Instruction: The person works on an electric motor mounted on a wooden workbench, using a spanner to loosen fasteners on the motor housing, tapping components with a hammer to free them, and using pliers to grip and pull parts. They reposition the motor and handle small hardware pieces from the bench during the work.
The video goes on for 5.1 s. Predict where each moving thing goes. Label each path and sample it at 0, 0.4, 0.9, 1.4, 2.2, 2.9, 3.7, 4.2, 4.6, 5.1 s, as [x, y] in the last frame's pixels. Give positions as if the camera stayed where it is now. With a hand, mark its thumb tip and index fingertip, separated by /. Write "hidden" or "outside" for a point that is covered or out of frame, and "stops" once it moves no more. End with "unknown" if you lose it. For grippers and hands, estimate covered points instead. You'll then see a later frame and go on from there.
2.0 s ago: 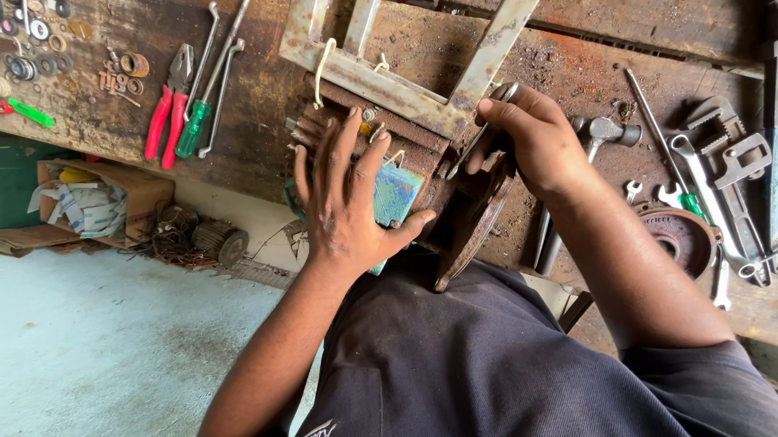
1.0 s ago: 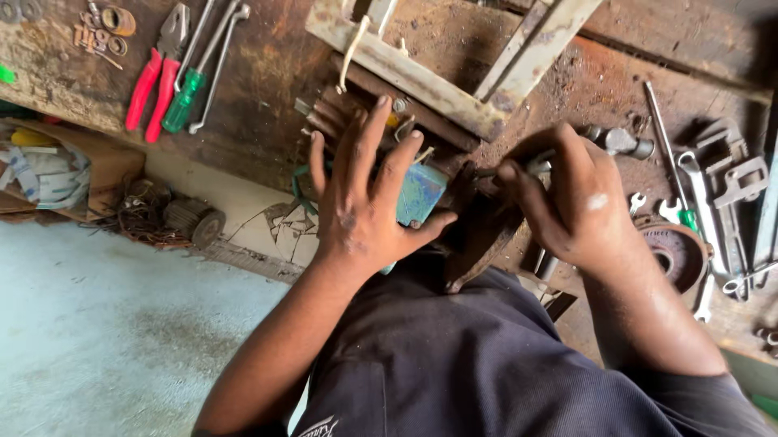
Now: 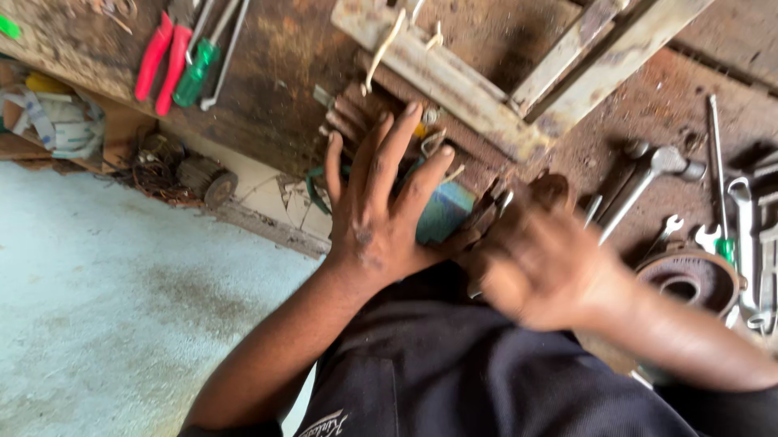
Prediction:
medium open-ended spanner: [492, 237] [651, 188] [521, 140] [508, 144] [512, 153] [517, 158] [525, 162] [504, 207] [659, 177] [618, 195]
left hand: [479, 230]/[443, 147] [473, 234]/[444, 147] [475, 231]/[434, 146] [495, 210]/[461, 133] [489, 206]/[469, 140] [494, 200]/[470, 146] [498, 198]/[470, 145] [497, 211]/[463, 140] [498, 218]/[471, 137] [432, 208]/[435, 178]
right hand: [520, 246]/[522, 238] [666, 174]/[674, 155] [548, 114]/[524, 115] [537, 123]/[517, 125] [537, 137]/[526, 122] [534, 146]/[537, 136] [543, 153]/[546, 147] [504, 209]/[539, 188] [698, 178]/[709, 169] [637, 208]/[652, 199]

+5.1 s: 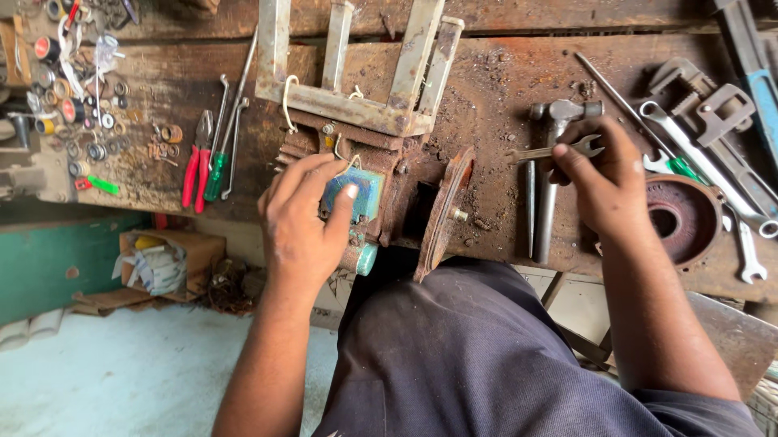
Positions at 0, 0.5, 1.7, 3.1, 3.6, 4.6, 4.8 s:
medium open-ended spanner: [553, 152] [542, 161] [496, 94] stops
long offset ring spanner: [235, 148] [235, 148] [233, 125] [268, 228] [471, 309] [504, 102] [452, 144]
left hand: [350, 188]/[340, 162] [308, 175]/[303, 173] [262, 161]/[248, 150] [262, 234]/[275, 236] [375, 310]/[377, 304] [371, 121]/[353, 103] [376, 124]/[355, 107]
right hand: [559, 151]/[569, 139] [541, 163]/[545, 156] [524, 196]/[530, 189] [533, 284]/[545, 258] [446, 269]/[438, 255] [478, 105]/[481, 105] [439, 133]/[454, 137]

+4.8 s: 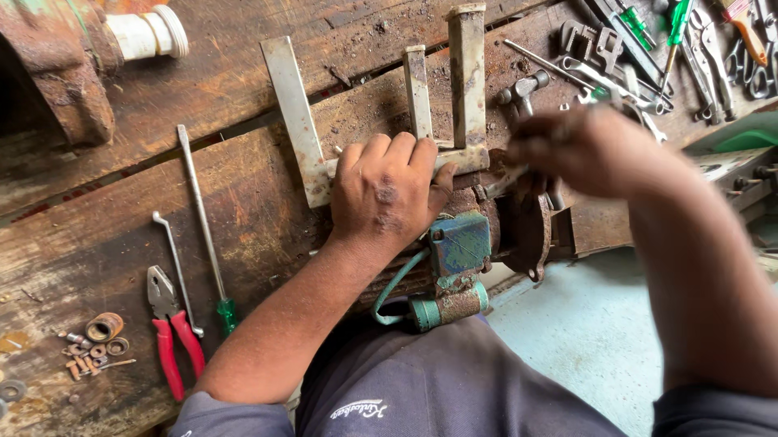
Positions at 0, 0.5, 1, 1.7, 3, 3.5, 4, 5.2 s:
long offset ring spanner: [535, 152] [514, 269] [584, 261] [610, 285] [235, 245] [255, 260] stops
small open-ended spanner: [569, 121] [569, 121] [569, 121] [569, 121] [569, 121] [569, 121] [569, 121] [576, 153]
left hand: [454, 169]/[423, 164] [450, 170]/[418, 165] [445, 170]/[414, 168] [457, 168]/[434, 156] [240, 267]/[223, 270] [306, 316]/[282, 326] [367, 311]/[343, 311] [454, 299]/[437, 298]
right hand: [510, 149]/[508, 147] [490, 270]/[500, 252] [560, 258]/[564, 240] [584, 288]/[586, 263] [587, 185]/[597, 161] [593, 164]/[610, 149] [557, 173]/[562, 140] [573, 162]/[563, 147]

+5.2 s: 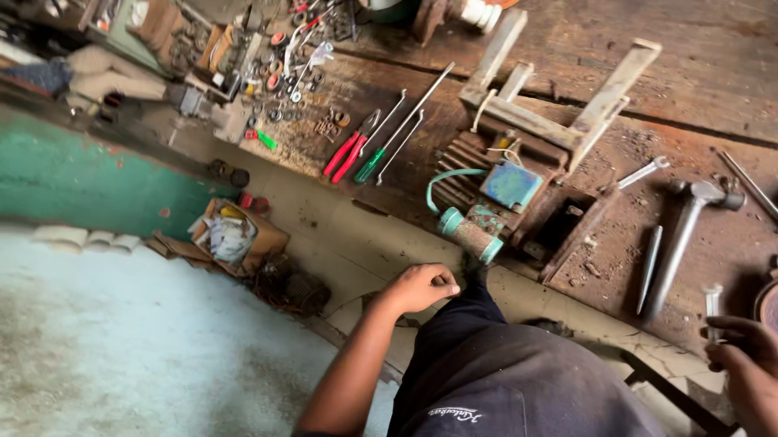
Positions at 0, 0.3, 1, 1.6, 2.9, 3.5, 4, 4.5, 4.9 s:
rusty electric motor with metal stand: [513, 174] [513, 174] [513, 174] [513, 174] [513, 174] [513, 188] [515, 204] [515, 207] [514, 210]
slim offset ring spanner: [383, 121] [383, 121] [389, 109] [489, 238] [713, 163] [677, 174] [661, 185] [649, 209] [645, 192]
small open-ended spanner: [712, 318] [682, 269] outside outside hidden hidden hidden hidden hidden
left hand: [467, 289]/[460, 283] [455, 261]/[453, 253] [397, 100]/[390, 102] [488, 235]/[494, 233] [483, 178]/[477, 165] [560, 154]/[562, 129] [562, 175]/[552, 148] stops
right hand: [697, 319]/[698, 297] [678, 299]/[676, 294] [777, 295]/outside outside [659, 168]/[653, 173] [644, 171]/[638, 182] [625, 174]/[627, 184] [628, 185]/[623, 199] [630, 166]/[625, 174]

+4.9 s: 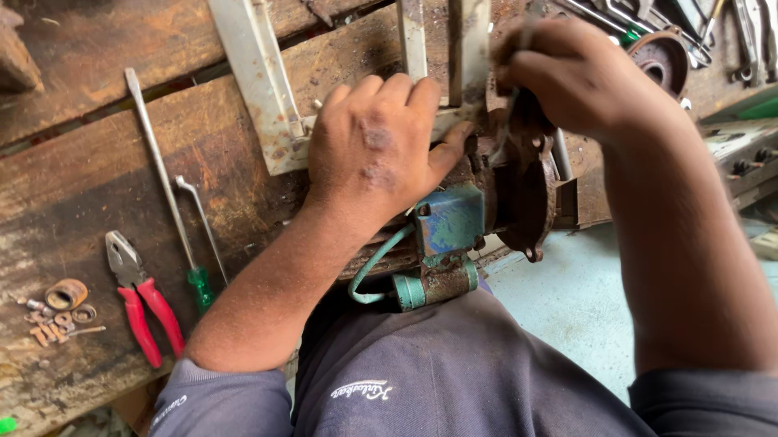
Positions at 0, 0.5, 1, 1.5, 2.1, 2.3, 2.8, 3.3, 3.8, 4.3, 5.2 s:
rusty electric motor with metal stand: [435, 203] [434, 202] [431, 200] [433, 198] [432, 190] [425, 191] [425, 191] [425, 191] [425, 191] [425, 191] [443, 189]
slim offset ring spanner: [517, 73] [581, 113] [524, 93] [579, 201] [590, 248] [595, 281] [322, 315] [198, 226] [169, 220] [179, 245] [179, 245]
small open-ended spanner: hidden hidden hidden [592, 101] [592, 101] [592, 101] [592, 101] [588, 125] [587, 138] [539, 172] [492, 141]
left hand: [466, 132]/[419, 110] [474, 131]/[417, 108] [467, 126]/[414, 104] [465, 124]/[418, 99] [469, 111]/[422, 88] [501, 249]/[472, 210] [318, 308]/[318, 263] [211, 221]/[190, 214] [177, 217]/[150, 219] [452, 115]/[428, 75] [464, 130]/[433, 93]
right hand: [501, 63]/[492, 69] [531, 123]/[524, 133] [516, 86]/[511, 90] [535, 178]/[537, 178] [563, 226]/[571, 220] [573, 247]/[571, 234] [524, 207]/[498, 193] [574, 142]/[588, 128] [578, 140]/[580, 137] [573, 162]/[559, 149] [525, 93]/[524, 101]

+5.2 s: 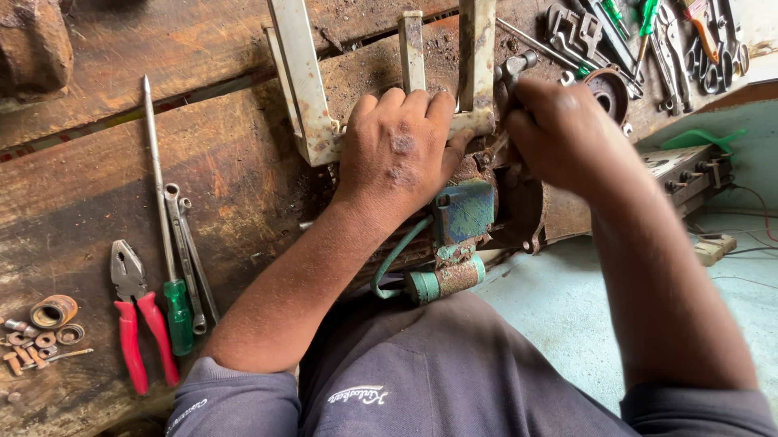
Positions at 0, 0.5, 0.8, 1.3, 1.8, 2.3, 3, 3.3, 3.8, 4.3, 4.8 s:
small open-ended spanner: [500, 143] [507, 180] [505, 168] [495, 181] [618, 181] [594, 134] [660, 99] [648, 106] [648, 106] [648, 106] hidden
steel chisel punch: [530, 146] [530, 146] [530, 146] [530, 146] [530, 146] [530, 146] [530, 146] [530, 146] [530, 146] [517, 149] [615, 128]
left hand: [464, 142]/[437, 110] [469, 147]/[431, 114] [469, 145]/[433, 111] [469, 146]/[427, 118] [459, 139]/[422, 120] [425, 139]/[420, 137] outside outside outside [450, 221]/[431, 234] [492, 177]/[465, 162]
right hand: [512, 111]/[511, 118] [517, 194]/[516, 181] [514, 173]/[513, 166] [501, 207]/[500, 187] [615, 176]/[615, 167] [575, 129]/[576, 120] [629, 106]/[633, 81] [622, 99]/[635, 76] [542, 154]/[530, 123] [494, 105]/[494, 93] [647, 103]/[653, 74]

